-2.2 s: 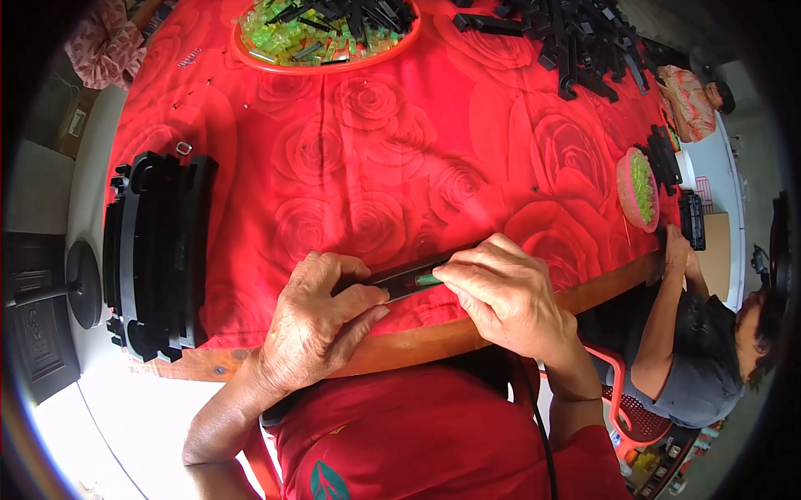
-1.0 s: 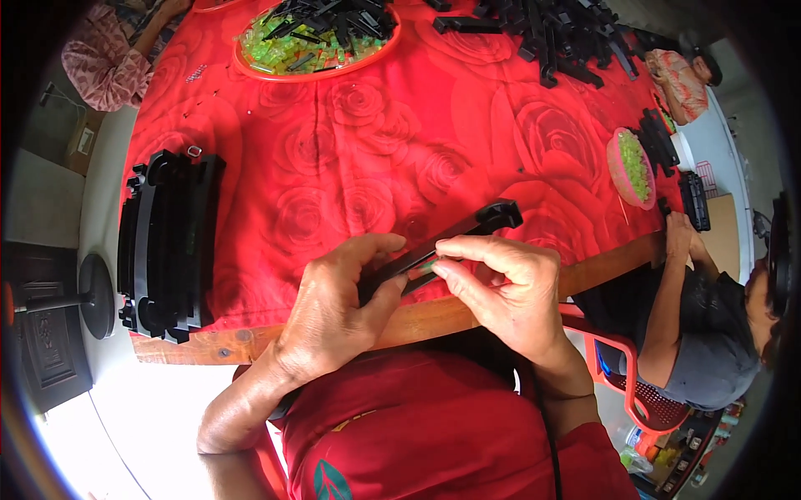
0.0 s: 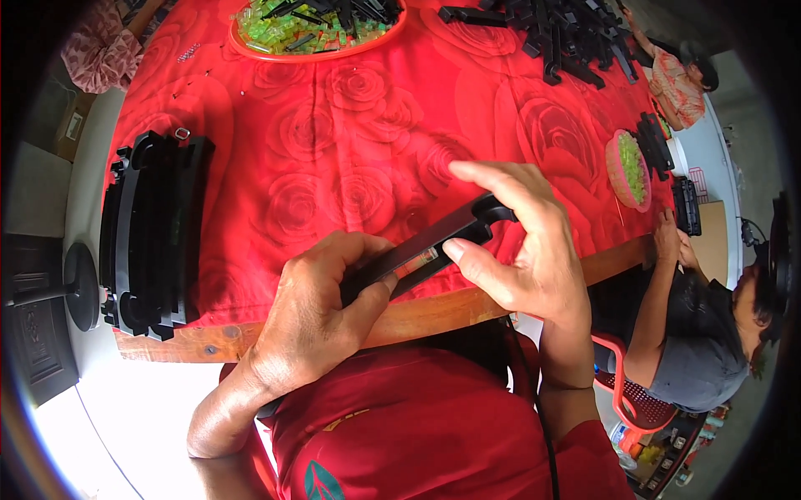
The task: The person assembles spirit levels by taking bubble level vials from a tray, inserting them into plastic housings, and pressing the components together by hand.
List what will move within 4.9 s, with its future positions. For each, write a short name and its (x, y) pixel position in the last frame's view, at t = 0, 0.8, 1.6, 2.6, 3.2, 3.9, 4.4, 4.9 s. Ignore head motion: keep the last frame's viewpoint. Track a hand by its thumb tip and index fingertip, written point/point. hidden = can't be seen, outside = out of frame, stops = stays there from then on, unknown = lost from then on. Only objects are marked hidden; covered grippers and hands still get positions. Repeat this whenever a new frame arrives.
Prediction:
black plastic level housing: (414, 251) (406, 258) (403, 260) (395, 247) (394, 254) (392, 248) stops
left hand: (386, 278)/(384, 252) (380, 283)/(380, 254) (372, 284)/(372, 262) (367, 267)/(366, 255) (377, 268)/(375, 258) (374, 267)/(369, 249) (371, 263)/(366, 252) (378, 261)/(366, 254)
right hand: (461, 245)/(467, 166) (441, 258)/(449, 251) (438, 266)/(445, 248) (418, 254)/(399, 227) (427, 257)/(413, 238) (408, 234)/(428, 234) (410, 230)/(427, 229) (408, 227)/(425, 228)

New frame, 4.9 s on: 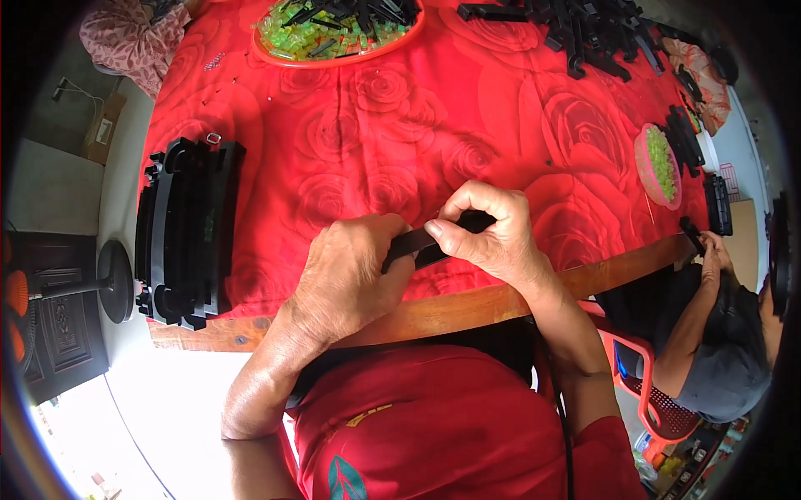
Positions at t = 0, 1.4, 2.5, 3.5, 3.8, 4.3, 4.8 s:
black plastic level housing: (419, 241) (421, 238) (430, 245) (427, 227) (417, 239) stops
left hand: (404, 260)/(392, 253) (387, 259)/(369, 237) (407, 250)/(386, 222) (384, 243)/(380, 209) (377, 253)/(366, 244) (386, 261)/(369, 244) (385, 258)/(373, 235)
right hand: (432, 227)/(449, 227) (453, 242)/(454, 220) (439, 233)/(470, 209) (442, 225)/(464, 201) (459, 248)/(442, 222) (451, 250)/(458, 236) (443, 248)/(466, 233)

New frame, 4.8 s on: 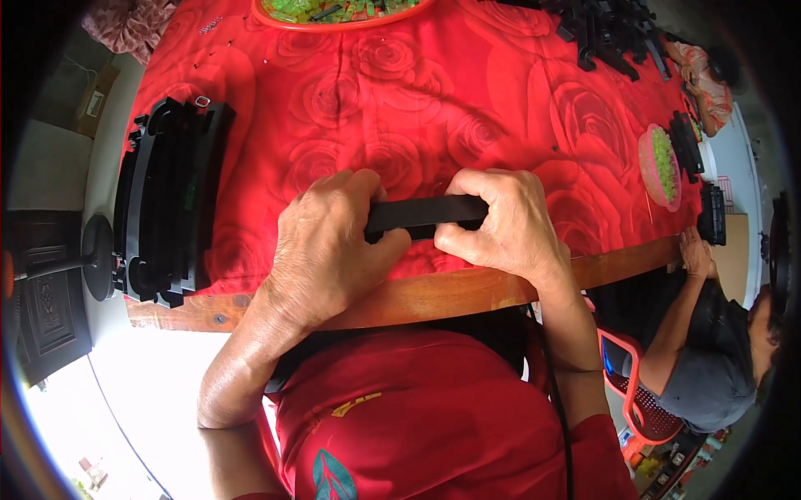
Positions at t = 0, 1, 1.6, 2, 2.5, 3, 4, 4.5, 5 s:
black plastic level housing: (422, 214) (429, 215) (432, 213) (424, 222) (421, 237) stops
left hand: (379, 233)/(367, 208) (395, 230)/(381, 187) (394, 225)/(381, 187) (383, 234)/(372, 226) (403, 252)/(400, 241) (408, 247)/(408, 236) (375, 250)/(374, 241) (394, 246)/(393, 235) (403, 246)/(405, 235)
right hand: (442, 226)/(467, 212) (450, 215)/(482, 184) (452, 206)/(475, 190) (469, 227)/(454, 189) (444, 237)/(442, 219) (441, 231)/(445, 222) (451, 231)/(453, 211) (444, 233)/(447, 218) (436, 233)/(440, 220)

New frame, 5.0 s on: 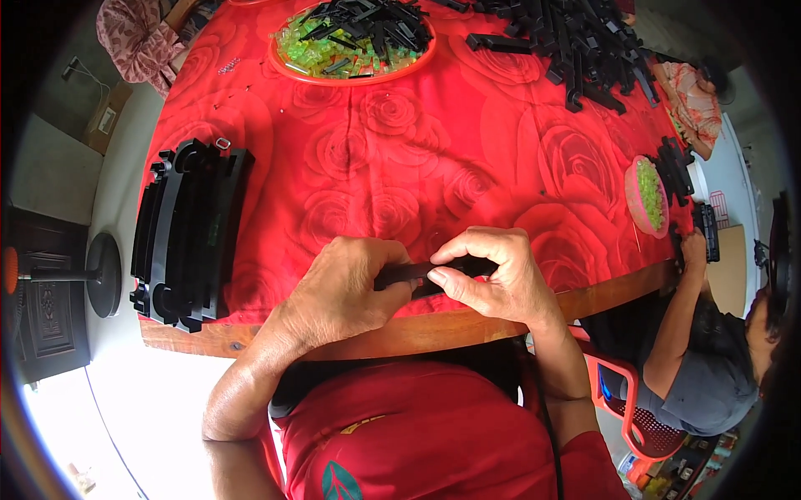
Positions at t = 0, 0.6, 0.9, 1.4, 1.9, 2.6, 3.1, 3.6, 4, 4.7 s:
black plastic level housing: (418, 275) (407, 249) (402, 252) (411, 252) (408, 249) (397, 260) (393, 263) (403, 259) (420, 270) (437, 289)
green bubble vial: (416, 271) (410, 256) (411, 256) (412, 255) (411, 250) (403, 258) hidden hidden hidden hidden
small black plastic clip: (335, 66) (335, 66) (335, 66) (338, 71) (402, 129) (405, 258) (397, 264) (401, 262) (418, 272) (439, 301)
left hand: (404, 287)/(406, 277) (382, 267)/(378, 255) (381, 264)/(379, 245) (387, 264)/(382, 246) (388, 259)/(383, 242) (371, 292)/(372, 251) (377, 301)/(373, 254) (377, 273)/(374, 251) (389, 279)/(390, 264) (401, 307)/(422, 281)
right hand: (433, 276)/(437, 265) (445, 233)/(444, 223) (396, 101)/(395, 102) (351, 69)/(350, 63) (423, 135)/(418, 129) (435, 262)/(423, 248) (432, 271)/(423, 256) (439, 259)/(442, 247) (447, 272)/(453, 260) (473, 299)/(476, 285)

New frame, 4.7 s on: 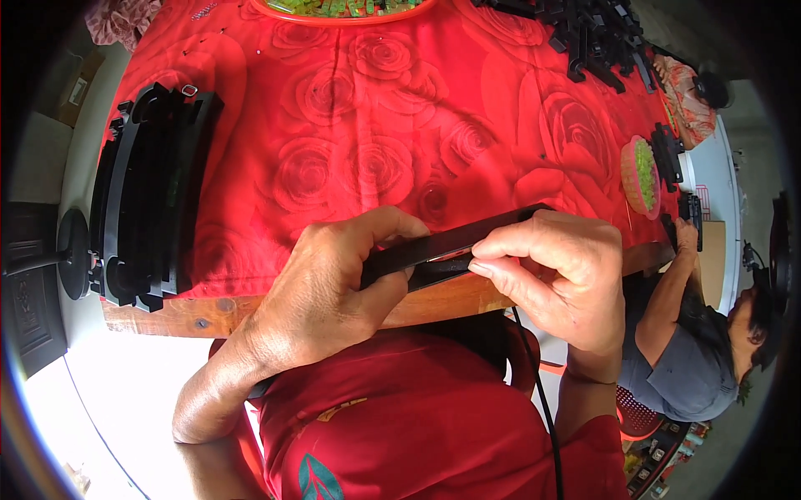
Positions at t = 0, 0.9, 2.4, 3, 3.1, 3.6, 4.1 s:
black plastic level housing: (438, 252) (444, 252) (446, 238) (454, 242) stops
small black plastic clip: (443, 266) (449, 263) (451, 250) (458, 259) stops
left hand: (393, 272)/(417, 242) (411, 269)/(426, 243) (415, 260)/(430, 231) (425, 267)/(441, 236) stops
right hand: (481, 265)/(487, 249) (479, 259)/(493, 251) (485, 238)/(498, 210) (493, 248)/(507, 226) (495, 247)/(508, 227) (503, 253)/(514, 240) (497, 254)/(511, 233)

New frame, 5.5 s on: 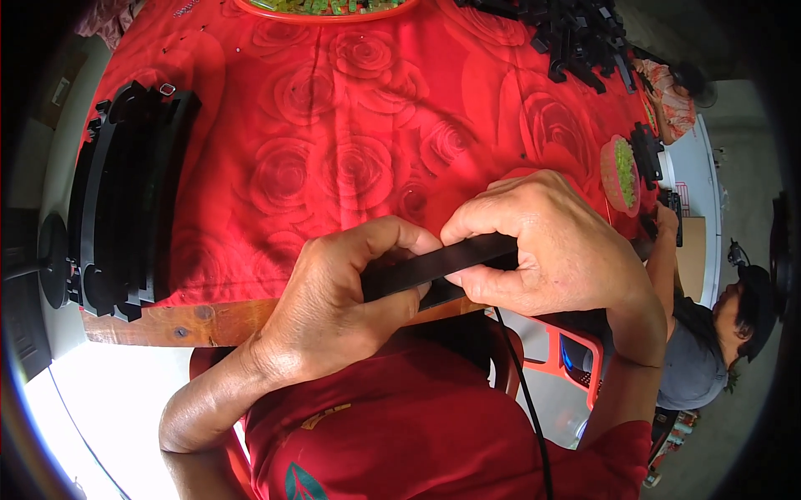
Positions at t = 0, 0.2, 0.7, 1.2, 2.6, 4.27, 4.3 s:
left hand: (413, 292)/(433, 257) (416, 292)/(436, 257) (419, 295)/(437, 257) (428, 290)/(435, 261) (410, 281)/(414, 272) (388, 292)/(396, 278) (388, 292)/(396, 278)
right hand: (467, 269)/(466, 256) (467, 272)/(466, 258) (466, 275)/(464, 260) (464, 274)/(465, 261) (465, 259)/(458, 234) (477, 274)/(458, 256) (476, 273)/(458, 256)

